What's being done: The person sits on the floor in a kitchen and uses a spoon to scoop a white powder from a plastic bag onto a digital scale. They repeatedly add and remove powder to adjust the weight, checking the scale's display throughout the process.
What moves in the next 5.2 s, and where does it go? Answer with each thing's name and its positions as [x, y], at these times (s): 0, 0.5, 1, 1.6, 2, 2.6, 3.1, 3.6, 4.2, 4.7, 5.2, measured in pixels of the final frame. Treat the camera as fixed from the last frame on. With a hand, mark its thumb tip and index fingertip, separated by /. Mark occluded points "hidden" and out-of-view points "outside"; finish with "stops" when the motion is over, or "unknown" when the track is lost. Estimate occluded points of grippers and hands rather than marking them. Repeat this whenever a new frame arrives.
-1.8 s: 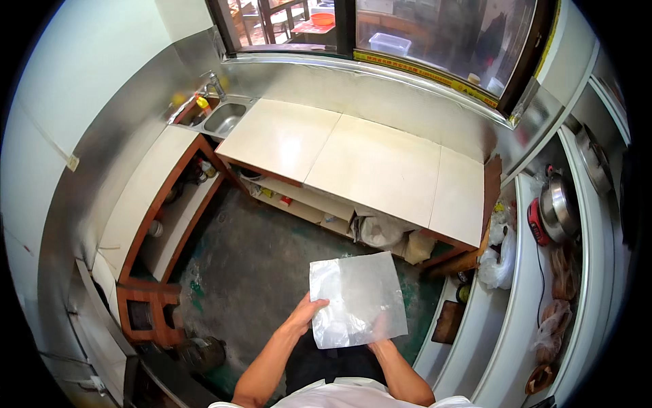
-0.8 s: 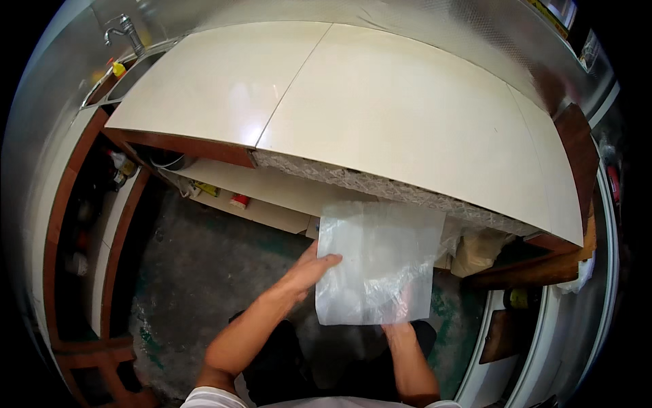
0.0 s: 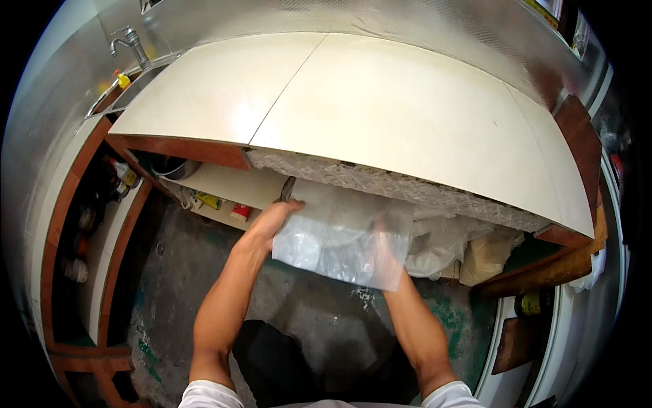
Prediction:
translucent plastic sheet: [344, 235] [340, 209] [342, 211] [335, 188] [319, 203] stops
metal ladle spoon: hidden hidden hidden hidden hidden [385, 249] [386, 250] [383, 256] [388, 264] [442, 281] [448, 283]
left hand: [302, 203]/[310, 207] [293, 183]/[302, 184] [289, 199]/[281, 210] [284, 201]/[285, 211] [242, 218]/[252, 227] [345, 324]/[333, 311] [358, 324]/[342, 308] [359, 329]/[343, 312] [367, 315]/[351, 296] [365, 260]/[354, 237] [365, 247]/[354, 227]
right hand: [374, 217]/[360, 211] [369, 181]/[358, 180] [400, 193]/[398, 189] [395, 161]/[393, 160] [429, 224]/[426, 215] [432, 283]/[430, 278] [381, 272]/[387, 256] [384, 281]/[383, 270] [387, 290]/[391, 278] [464, 305]/[463, 293] [473, 307]/[470, 296]

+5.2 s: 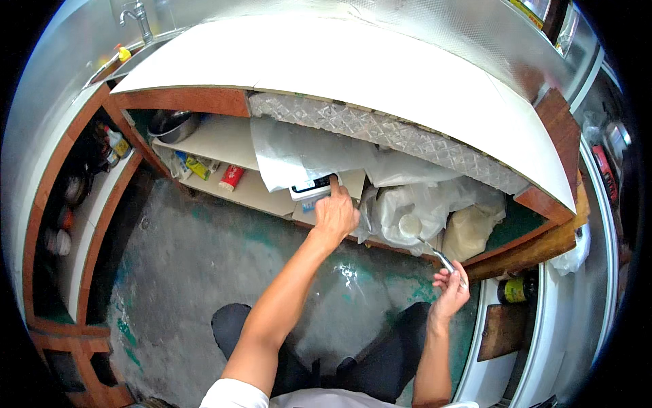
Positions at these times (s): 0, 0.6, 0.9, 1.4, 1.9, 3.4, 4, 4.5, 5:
metal ladle spoon: [431, 249] [422, 232] [413, 219] [405, 212] [400, 213] [393, 211] [405, 222] [418, 226] [421, 226]
left hand: [349, 210]/[339, 190] [363, 288]/[356, 262] [357, 291]/[349, 264] [348, 296]/[343, 268] [338, 301]/[335, 274] [379, 225]/[373, 233] [376, 223]/[374, 241] [389, 237]/[379, 243] [379, 257]/[371, 265]
right hand: [457, 271]/[454, 262] [427, 242]/[429, 234] [417, 228]/[417, 220] [408, 213]/[408, 212] [403, 215]/[404, 213] [401, 208]/[394, 213] [415, 216]/[417, 215] [428, 224]/[432, 221] [433, 225]/[431, 223]

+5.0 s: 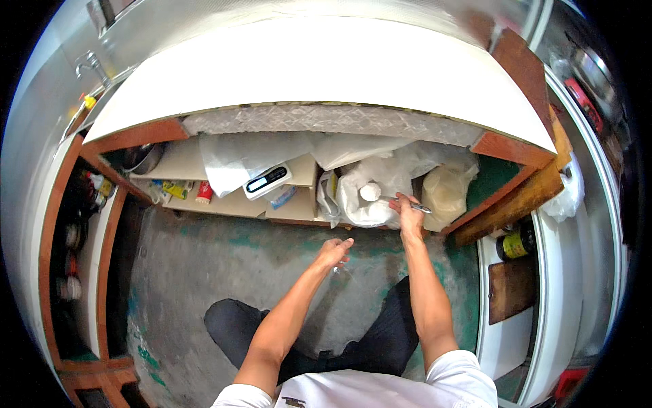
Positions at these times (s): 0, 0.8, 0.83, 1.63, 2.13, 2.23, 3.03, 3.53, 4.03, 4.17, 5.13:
metal ladle spoon: [393, 199] [400, 209] [401, 211] [342, 179] [286, 151] [283, 150] [284, 143] [277, 144] [270, 148] [269, 150] [273, 158]
left hand: [353, 238]/[349, 247] [336, 244]/[318, 234] [336, 244]/[318, 234] [323, 244]/[305, 229] [326, 246]/[308, 232] [324, 249]/[306, 233] [248, 192]/[263, 199] [224, 183]/[246, 192] [237, 183]/[247, 189] [237, 183]/[246, 188] [207, 190]/[235, 194]
right hand: [403, 196]/[402, 194] [415, 205]/[408, 204] [416, 205]/[409, 204] [369, 169]/[359, 170] [302, 143]/[296, 143] [298, 143]/[293, 142] [293, 139]/[290, 136] [286, 140]/[284, 136] [272, 148]/[268, 143] [269, 152]/[265, 148] [277, 170]/[267, 164]

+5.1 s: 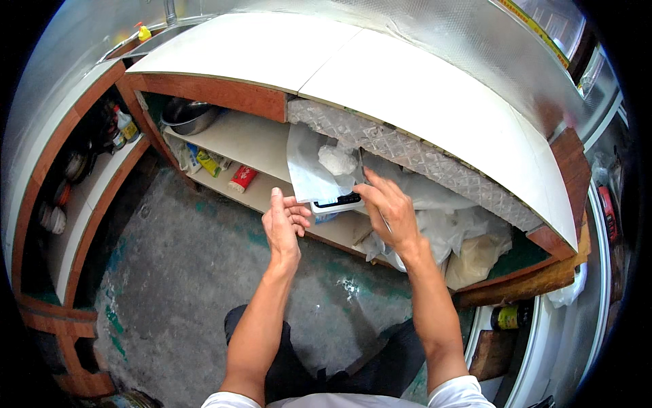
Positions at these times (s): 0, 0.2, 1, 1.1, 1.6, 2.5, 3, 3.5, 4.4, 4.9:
metal ladle spoon: [367, 184] [365, 180] [404, 190] [418, 207] [442, 269] [430, 240] [369, 181] [365, 173] [378, 169] [380, 167]
left hand: [275, 189]/[302, 203] [269, 194]/[299, 205] [302, 209]/[321, 224] [309, 213]/[327, 230] [358, 247]/[357, 260] [352, 236]/[350, 241] [315, 207]/[312, 200] [304, 182]/[302, 176] [301, 183]/[299, 178] [300, 189]/[295, 181]
right hand: [366, 197]/[360, 188] [366, 203]/[361, 192] [424, 205]/[418, 196] [442, 227]/[436, 218] [449, 275]/[444, 270] [434, 274]/[431, 266] [368, 188]/[364, 182] [366, 176]/[360, 171] [399, 165]/[391, 164] [400, 167]/[391, 164]

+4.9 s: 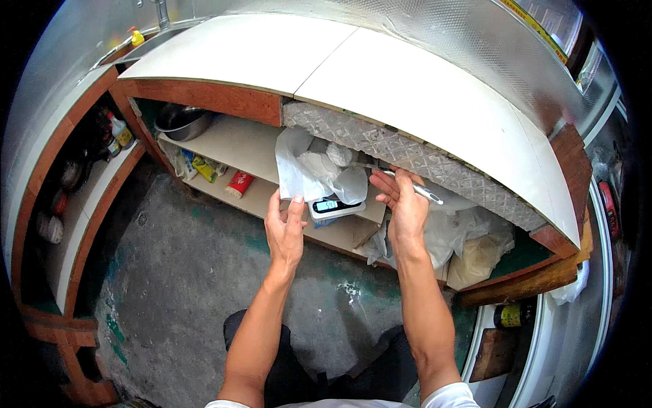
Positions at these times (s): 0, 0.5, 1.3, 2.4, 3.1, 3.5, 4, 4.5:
translucent plastic sheet: [316, 171] [315, 169] [322, 165] [301, 169] stops
metal ladle spoon: [380, 170] [365, 174] [358, 181] [376, 179] [452, 271] [417, 252] [424, 257] [430, 276]
left hand: [298, 195]/[293, 187] [305, 183]/[301, 173] [317, 158]/[317, 157] [296, 196]/[289, 194] [309, 204]/[295, 195] [310, 209]/[291, 195] [323, 214]/[297, 193] [320, 213]/[297, 191]
right hand: [401, 170]/[392, 167] [370, 173]/[363, 170] [356, 172]/[348, 170] [401, 180]/[390, 175] [467, 277]/[460, 272] [413, 261]/[411, 255] [417, 272]/[414, 262] [425, 305]/[426, 297]

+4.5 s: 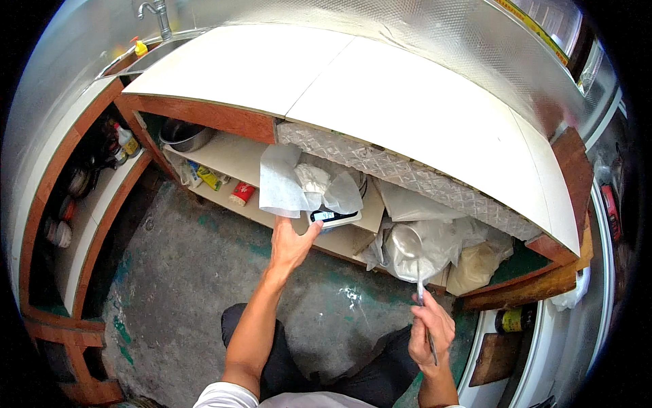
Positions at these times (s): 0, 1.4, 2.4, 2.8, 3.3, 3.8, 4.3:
metal ladle spoon: [420, 286] [362, 186] [336, 183] [347, 180] [349, 183] [347, 186] [334, 187]
left hand: [318, 223]/[296, 202] [306, 224]/[289, 198] [311, 220]/[296, 196] [299, 219]/[286, 193] [296, 219]/[282, 192] [299, 217]/[287, 197] [306, 218]/[295, 198]
right hand: [415, 313]/[415, 306] [381, 186]/[372, 182] [340, 179]/[332, 177] [360, 177]/[352, 175] [366, 184]/[357, 180] [361, 188]/[352, 184] [330, 185]/[325, 180]

